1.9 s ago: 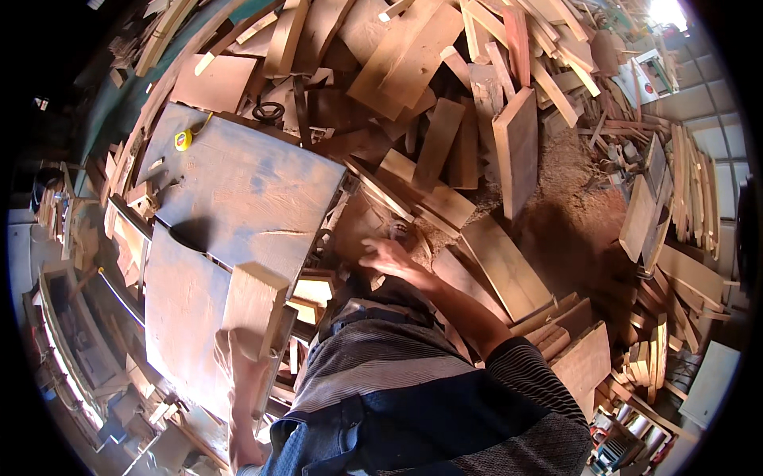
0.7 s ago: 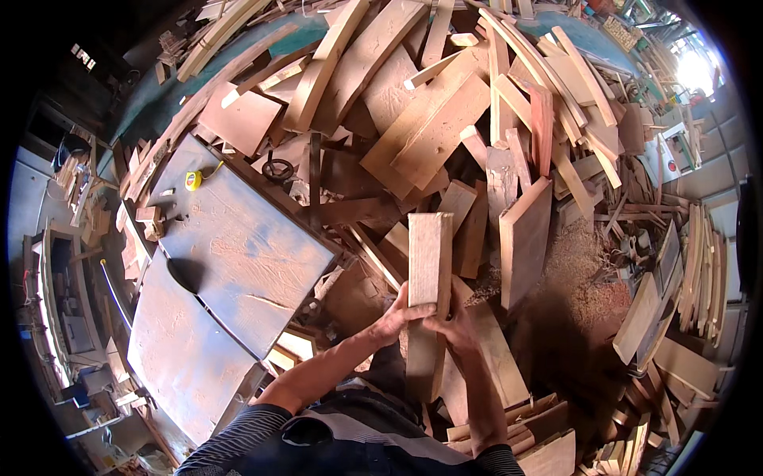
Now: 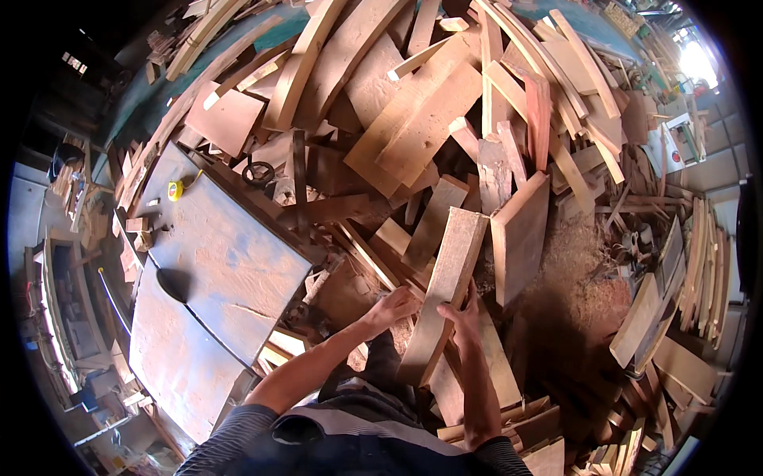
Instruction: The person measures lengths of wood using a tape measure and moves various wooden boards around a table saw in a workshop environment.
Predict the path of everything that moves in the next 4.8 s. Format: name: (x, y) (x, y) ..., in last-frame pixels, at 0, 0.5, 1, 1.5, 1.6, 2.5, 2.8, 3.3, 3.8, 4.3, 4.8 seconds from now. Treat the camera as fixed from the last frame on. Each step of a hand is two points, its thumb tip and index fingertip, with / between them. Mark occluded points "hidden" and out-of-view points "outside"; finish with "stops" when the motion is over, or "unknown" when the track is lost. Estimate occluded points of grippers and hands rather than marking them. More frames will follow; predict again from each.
thick rectangular wooden block: (444, 295) (462, 228) (372, 263) (372, 263) (372, 263) (372, 263) (372, 263) (372, 263) hidden hidden hidden
wide pale plank with reddish streak: (430, 125) (430, 125) (430, 125) (422, 124) (421, 121) (398, 171) (402, 200) (402, 224) (357, 259) (331, 260) (277, 266)
left hand: (418, 304)/(416, 293) (343, 296)/(337, 280) (300, 257)/(296, 246) (303, 260)/(299, 251) (303, 261)/(299, 252) (307, 257)/(303, 250) (308, 252)/(304, 246) (335, 249)/(330, 242) (373, 265)/(379, 261) (342, 303)/(344, 285) (298, 336)/(308, 302)
right hand: (438, 306)/(466, 277) (439, 253)/(466, 231) (395, 254)/(412, 241) (410, 176)/(399, 180) (408, 171)/(395, 171) (399, 261)/(403, 261) (411, 300)/(413, 297) (406, 325)/(419, 316) (413, 348)/(410, 325) (411, 324)/(410, 321) (362, 341)/(372, 335)

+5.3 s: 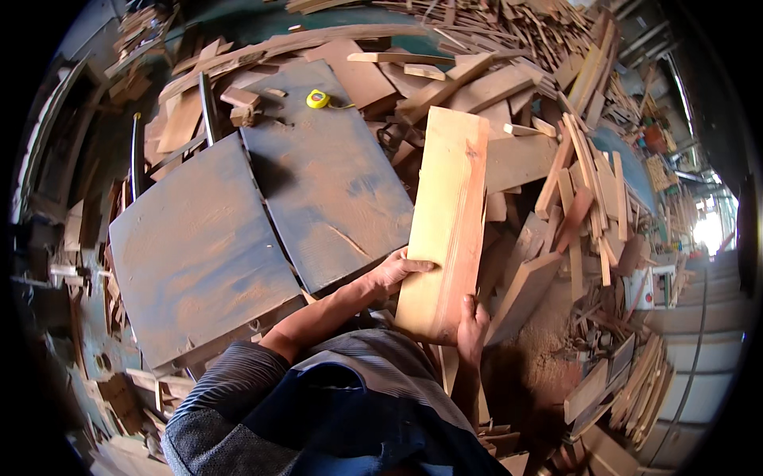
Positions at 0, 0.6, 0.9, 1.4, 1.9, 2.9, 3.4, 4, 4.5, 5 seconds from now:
wide pale plank with reddish streak: (445, 224) (388, 218) (381, 213) stops
yellow tape measure: (317, 99) (317, 99) (317, 99) (317, 99) (317, 99) (408, 142) (442, 309) (422, 326) (454, 385) (431, 310)
left hand: (434, 265)/(439, 250) (394, 255)/(395, 253) (383, 272)/(376, 276) (383, 228)/(376, 216) (384, 197)/(368, 190) (382, 198)/(369, 191) (392, 234)/(383, 221) (411, 322)/(408, 317) (363, 225)/(356, 224) (379, 301)/(374, 301)
right hand: (467, 295)/(465, 296) (437, 255)/(435, 263) (428, 245)/(432, 257) (436, 223)/(438, 220) (367, 139)/(367, 132) (414, 131)/(402, 135) (446, 303)/(438, 298) (409, 331)/(412, 311) (447, 391)/(447, 378) (424, 303)/(427, 293)

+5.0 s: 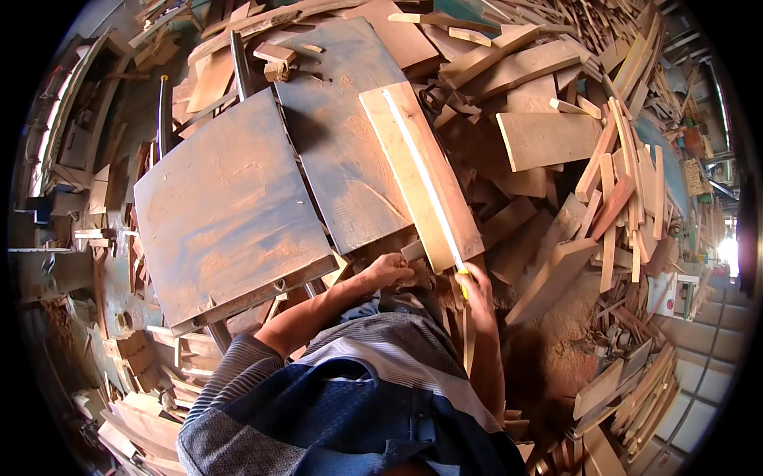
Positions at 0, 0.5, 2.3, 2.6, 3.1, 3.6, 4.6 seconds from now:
wide pale plank with reddish streak: (421, 174) (421, 174) (421, 174) (421, 174) (421, 174) (421, 174) (421, 190)
yellow tape measure: (465, 283) (465, 278) (472, 303) (472, 301) (474, 306) (438, 289) (410, 293)
left hand: (412, 269)/(407, 268) (417, 278)/(412, 281) (423, 270)/(417, 273) (422, 271)/(416, 274) (457, 272)/(449, 278) (425, 249)/(427, 259) (411, 257)/(409, 260)
right hand: (459, 275)/(462, 265) (455, 278)/(459, 269) (460, 306)/(466, 292) (461, 304)/(465, 291) (462, 291)/(454, 281) (460, 272)/(448, 278) (436, 267)/(439, 259)

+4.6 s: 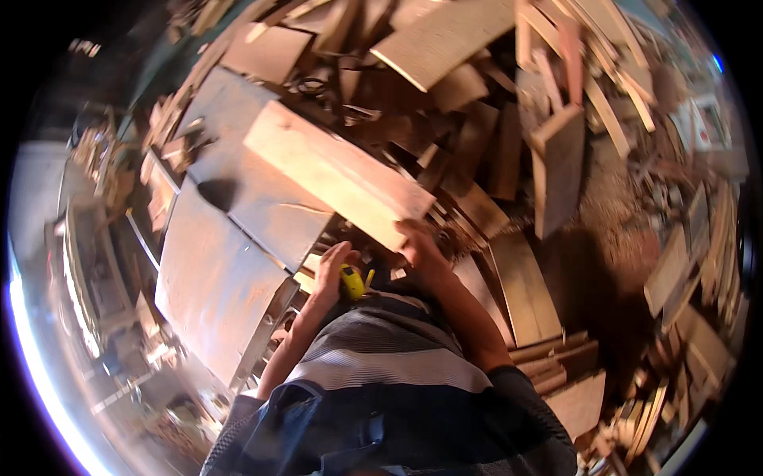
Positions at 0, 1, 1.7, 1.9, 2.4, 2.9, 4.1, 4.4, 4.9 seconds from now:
wide pale plank with reddish streak: (336, 173) (369, 185) (359, 178) (355, 177) (350, 178) (362, 180) (363, 178) (364, 185) (354, 192)
yellow tape measure: (353, 281) (373, 269) stops
left hand: (344, 244)/(351, 245) (363, 237)/(372, 239) stops
right hand: (394, 234)/(394, 223) (461, 241)/(456, 235) (453, 232)/(453, 216) (456, 230)/(456, 213) (458, 236)/(458, 217) (463, 233)/(459, 223) (466, 235)/(456, 234) (468, 228)/(451, 226) (448, 250)/(442, 244)

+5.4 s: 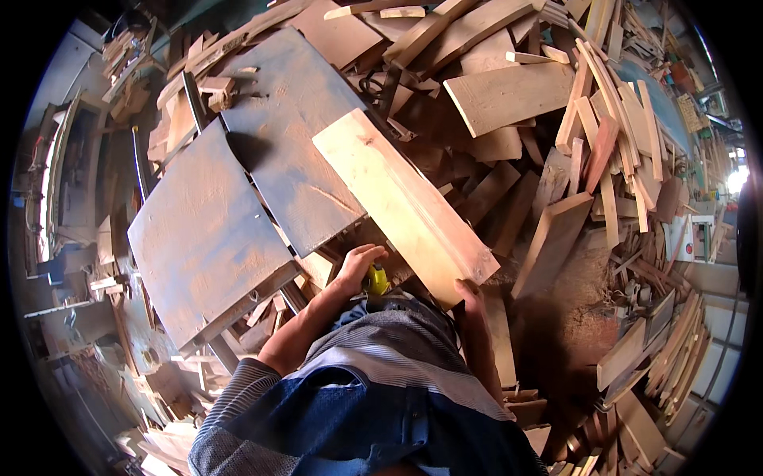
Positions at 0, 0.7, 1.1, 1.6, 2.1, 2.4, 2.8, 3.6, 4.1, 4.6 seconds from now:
wide pale plank with reddish streak: (405, 205) (427, 226) (507, 271) (472, 321) (461, 324) (464, 316) (463, 305) (461, 299) (465, 256) (415, 144)
yellow tape measure: (377, 280) (377, 295) (388, 295) (382, 294) (380, 290) (378, 291) (377, 289) (374, 288) (371, 290) (366, 287)
left hand: (381, 249)/(386, 255) (383, 265)/(386, 270) (394, 267)/(397, 272) (390, 266)/(392, 269) (388, 262)/(390, 269) (384, 263)/(386, 269) (383, 260)/(386, 266) (380, 259)/(383, 264) (376, 262)/(378, 267) (370, 259)/(373, 265)
right hand: (458, 281)/(450, 283) (480, 312)/(478, 297) (519, 330)/(518, 326) (489, 343)/(486, 344) (471, 343)/(470, 345) (474, 335)/(472, 338) (476, 325)/(473, 327) (476, 318)/(473, 319) (486, 295)/(485, 291) (463, 238)/(473, 232)

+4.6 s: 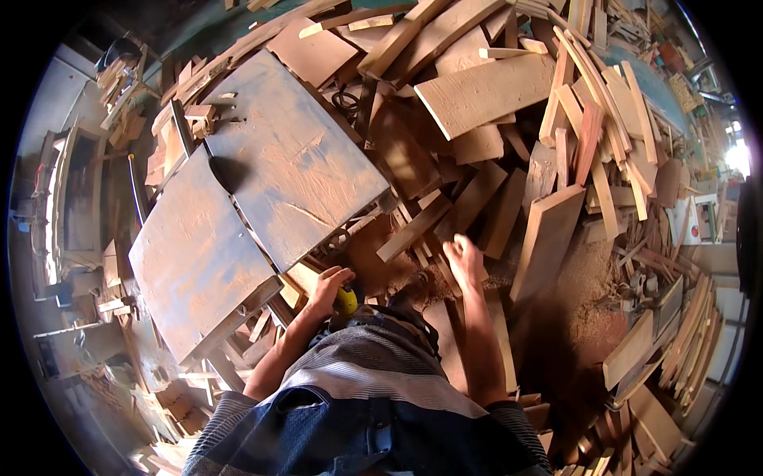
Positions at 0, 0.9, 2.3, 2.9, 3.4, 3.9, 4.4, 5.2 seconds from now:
yellow tape measure: (346, 299) (384, 314) (425, 385) (414, 388) (412, 364) (410, 367) (414, 353) (413, 344)
left hand: (348, 271)/(352, 277) (400, 289)/(398, 280) (377, 135)/(362, 128) (364, 128)/(350, 128) (369, 116)/(356, 112) (367, 128)/(352, 126) (373, 129)/(359, 125) (368, 125)/(364, 121)
right hand: (442, 244)/(454, 237) (396, 299)/(397, 278) (420, 371)/(432, 377) (409, 371)/(418, 380) (406, 353)/(419, 358) (401, 357)/(413, 362) (406, 346)/(416, 352) (405, 333)/(416, 340)

